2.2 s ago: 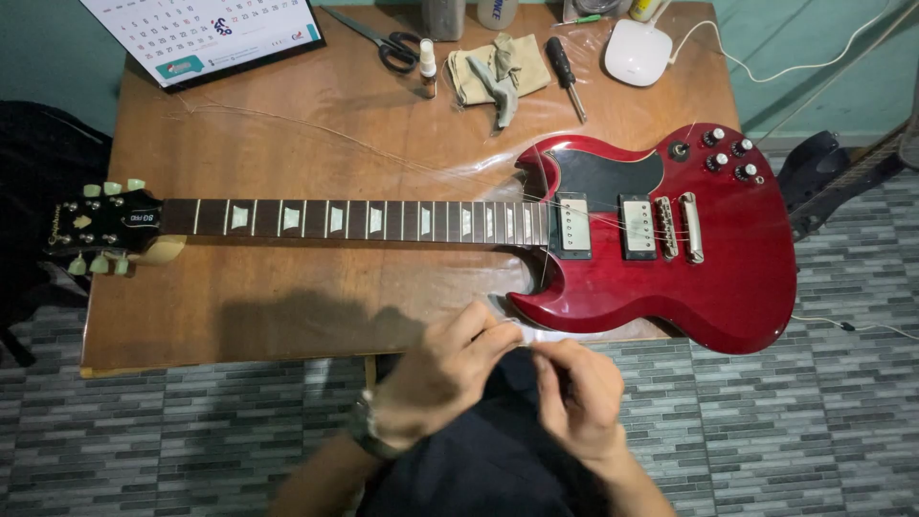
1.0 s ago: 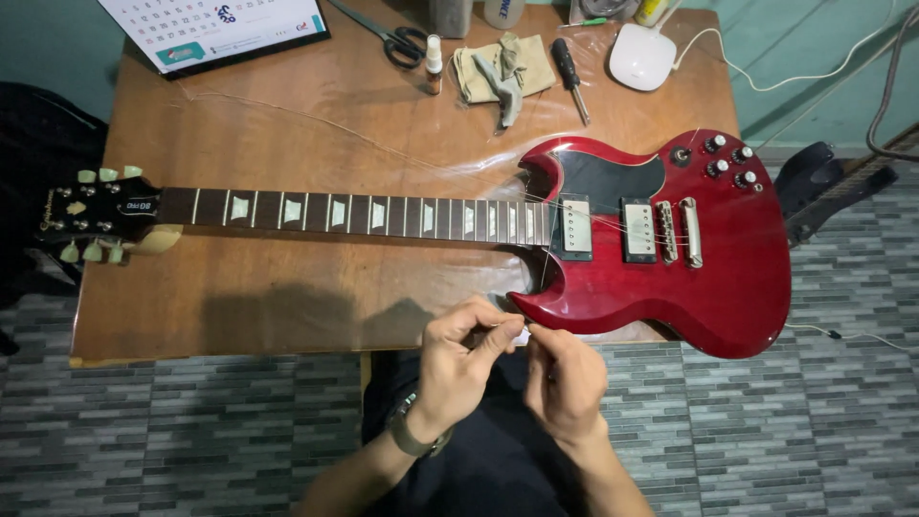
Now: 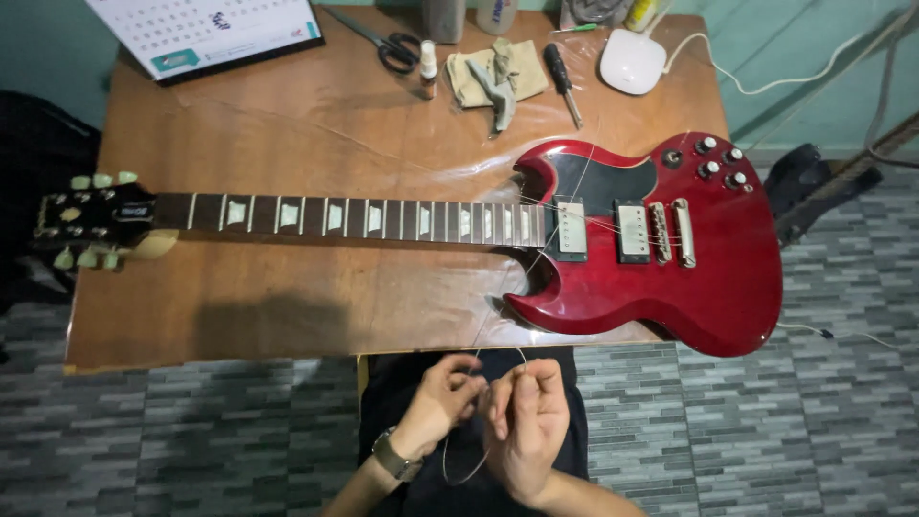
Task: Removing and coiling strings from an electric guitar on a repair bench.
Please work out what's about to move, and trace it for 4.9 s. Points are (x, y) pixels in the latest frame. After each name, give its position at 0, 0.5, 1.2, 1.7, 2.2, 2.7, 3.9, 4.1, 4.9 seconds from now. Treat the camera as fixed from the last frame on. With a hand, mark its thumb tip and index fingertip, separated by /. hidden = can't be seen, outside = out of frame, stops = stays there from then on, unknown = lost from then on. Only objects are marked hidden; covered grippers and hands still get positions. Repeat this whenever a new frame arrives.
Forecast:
thin metal guitar string: (485, 409) (480, 307) (481, 280) (474, 290) (477, 305) (477, 308) (471, 316) (454, 339) (477, 296)
left hand: (483, 379)/(480, 367) (466, 320)/(485, 310) (472, 293)/(478, 285) (381, 261)/(394, 264) (476, 312)/(464, 320) (468, 325)/(483, 288) (436, 311)/(431, 322) (414, 347)/(413, 356) (461, 291)/(447, 261)
right hand: (525, 378)/(518, 379) (484, 286)/(472, 277) (507, 271)/(497, 281) (517, 268)/(506, 276) (517, 286)/(509, 292) (511, 278)/(508, 289) (505, 307)/(499, 307) (501, 307)/(500, 321) (529, 294)/(518, 296)

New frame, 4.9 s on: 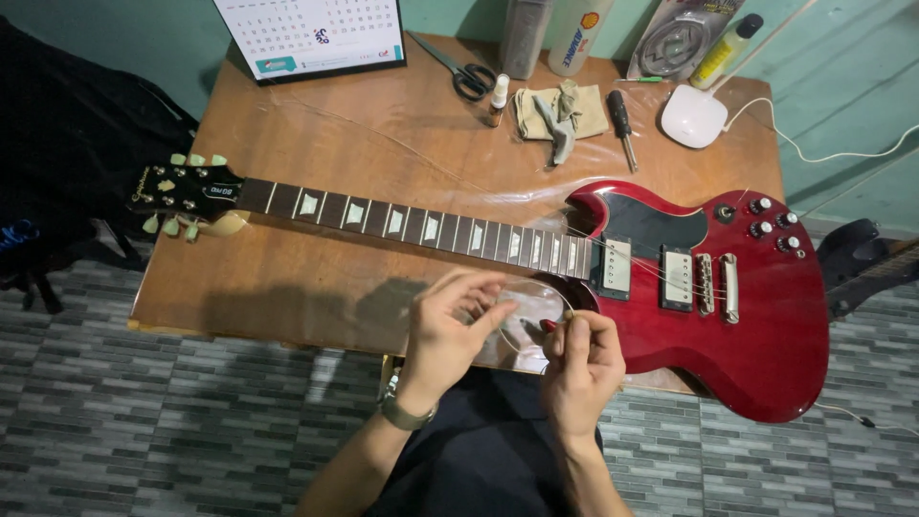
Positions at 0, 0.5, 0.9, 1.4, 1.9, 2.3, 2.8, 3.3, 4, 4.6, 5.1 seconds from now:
thin metal guitar string: (528, 316) (520, 331) (528, 330) (519, 351) (542, 359) (519, 362) (506, 328) (502, 323) (515, 344) (503, 351) (502, 341)
left hand: (515, 309)/(506, 278) (488, 294)/(517, 299) (505, 320)/(480, 251) (516, 314)/(492, 345) (539, 357)/(520, 373) (524, 333)/(514, 366) (473, 290)/(478, 316) (451, 302)/(470, 319) (510, 324)/(513, 314) (492, 321)/(497, 330) (486, 315)/(496, 336)
right hand: (579, 321)/(567, 322) (562, 326)/(554, 330) (579, 326)/(566, 331) (557, 347)/(553, 358) (552, 358)/(555, 373) (573, 351)/(577, 372) (565, 345)/(552, 324) (522, 333)/(523, 312) (536, 332)/(523, 318) (519, 341)/(511, 340) (528, 325)/(512, 321)

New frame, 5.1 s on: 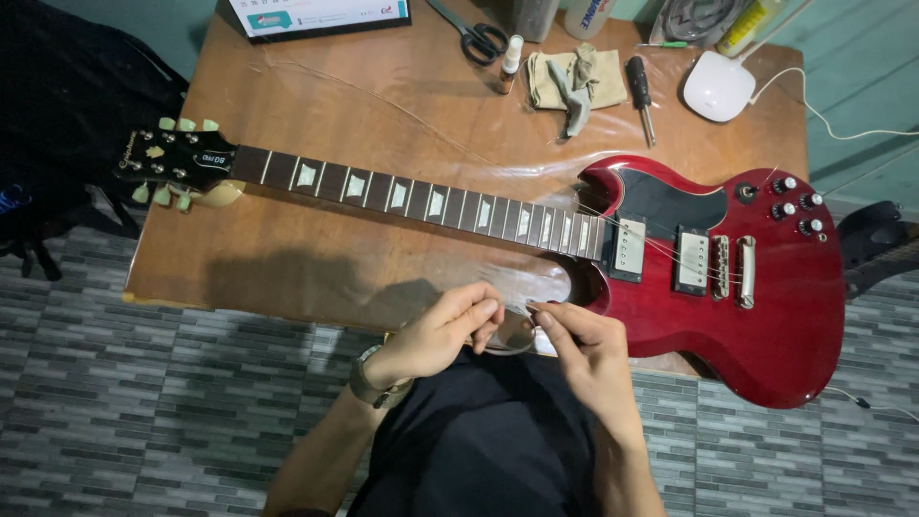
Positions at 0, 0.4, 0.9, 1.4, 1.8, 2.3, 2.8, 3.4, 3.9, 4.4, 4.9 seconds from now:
thin metal guitar string: (510, 327) (509, 316) (504, 320) (512, 323) (513, 322) (513, 327) (521, 314) (524, 320) (508, 326) (516, 333) (521, 312)
left hand: (493, 300)/(503, 321) (487, 284)/(502, 293) (499, 292)/(514, 306) (503, 288)/(516, 311) (493, 285)/(480, 310) (522, 305)/(521, 330) (521, 295)/(536, 285) (515, 284)/(530, 282) (508, 279)/(483, 307) (521, 304)/(524, 322) (487, 278)/(482, 306)
right hand: (537, 312)/(521, 307) (548, 308)/(532, 292) (557, 296)/(547, 271) (549, 303)/(538, 291) (535, 305)/(526, 287) (540, 307)/(524, 297) (555, 300)/(545, 281) (564, 301)/(548, 295) (536, 308)/(525, 307) (535, 312)/(523, 310) (574, 313)/(559, 298)

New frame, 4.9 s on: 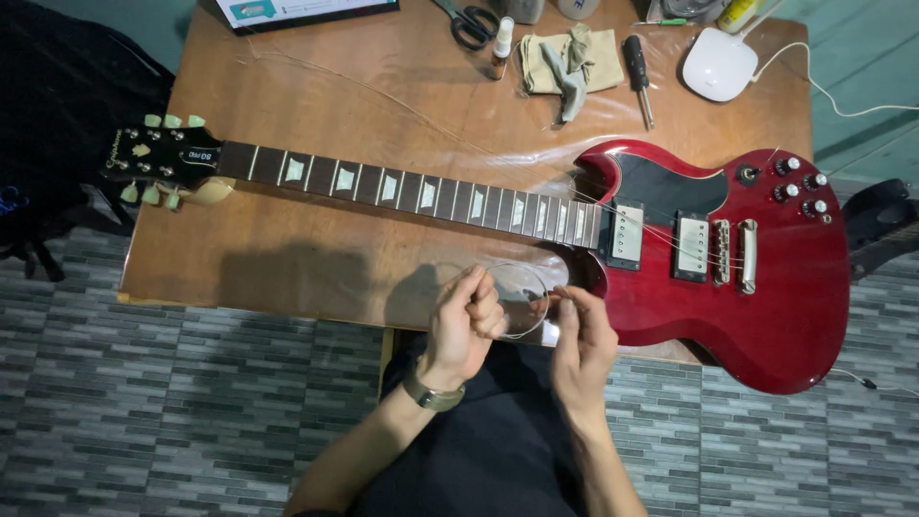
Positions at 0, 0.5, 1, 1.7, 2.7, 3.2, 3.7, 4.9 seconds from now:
thin metal guitar string: (515, 302) (523, 310) (516, 292) (508, 286) (529, 306) (541, 316) (538, 293) (530, 302)
left hand: (481, 267)/(476, 296) (486, 274)/(483, 303) (476, 274)/(483, 304) (468, 268)/(477, 301) (488, 285)/(513, 313) (507, 296)/(533, 282) (483, 256)/(495, 245) (524, 284)/(521, 302)
right hand: (570, 301)/(554, 286) (534, 304)/(535, 293) (538, 329)/(544, 288) (558, 300)/(556, 290) (562, 298)/(564, 286) (577, 289)/(579, 280) (577, 291)/(580, 280) (551, 288)/(551, 277)

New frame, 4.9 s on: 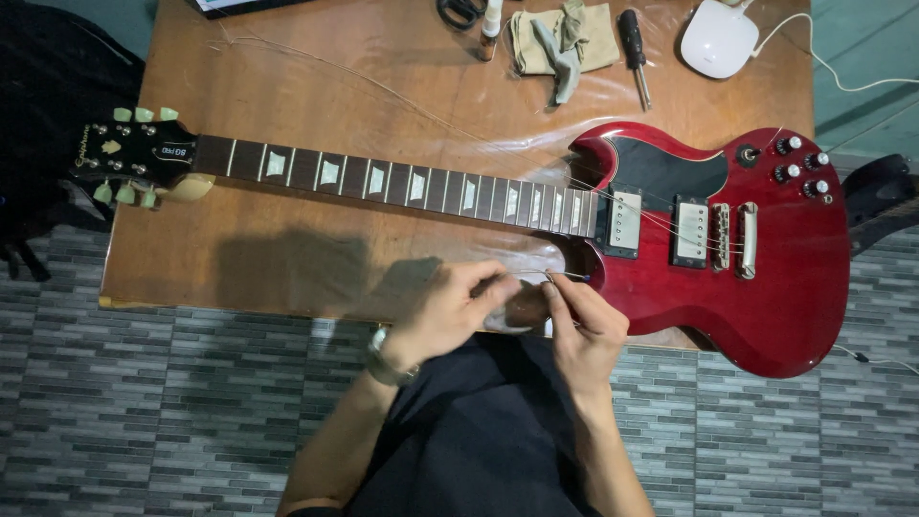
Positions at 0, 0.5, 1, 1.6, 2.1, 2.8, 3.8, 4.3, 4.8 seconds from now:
thin metal guitar string: (526, 297) (529, 318) (519, 307) (513, 285) (497, 279) (520, 282) (533, 286) (541, 287) (543, 310)
left hand: (519, 280)/(517, 297) (518, 273)/(523, 300) (501, 253)/(491, 292) (461, 236)/(468, 274) (436, 245)/(459, 286) (470, 252)/(474, 298) (471, 264)/(492, 305) (531, 291)/(555, 254) (543, 308)/(546, 319)
right hand: (547, 282)/(546, 271) (569, 263)/(590, 223) (593, 263)/(581, 243) (592, 282)/(568, 246) (543, 287)/(546, 277) (547, 313)/(543, 295) (579, 264)/(569, 256) (559, 278)/(553, 271) (548, 280)/(535, 292)

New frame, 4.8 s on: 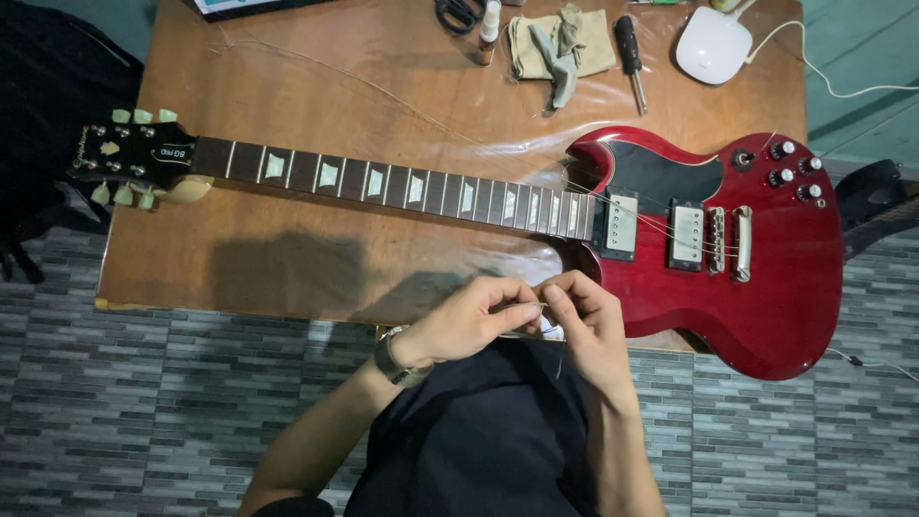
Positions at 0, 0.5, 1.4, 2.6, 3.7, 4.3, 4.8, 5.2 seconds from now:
thin metal guitar string: (540, 313) (531, 309) (518, 312) (521, 328) (508, 334) (496, 339) (508, 339) (506, 334)
left hand: (541, 311)/(543, 322) (522, 296)/(539, 307) (520, 290)/(516, 289) (529, 308)/(530, 296) (521, 290)/(522, 296) (508, 297)/(509, 303) (499, 320)/(507, 320) (502, 327)/(504, 326)
right hand: (545, 283)/(532, 295) (549, 282)/(536, 285) (551, 292)/(556, 284) (559, 301)/(549, 301) (539, 308)/(529, 315) (514, 323)/(507, 315) (518, 329)/(512, 333) (514, 322)/(512, 331)

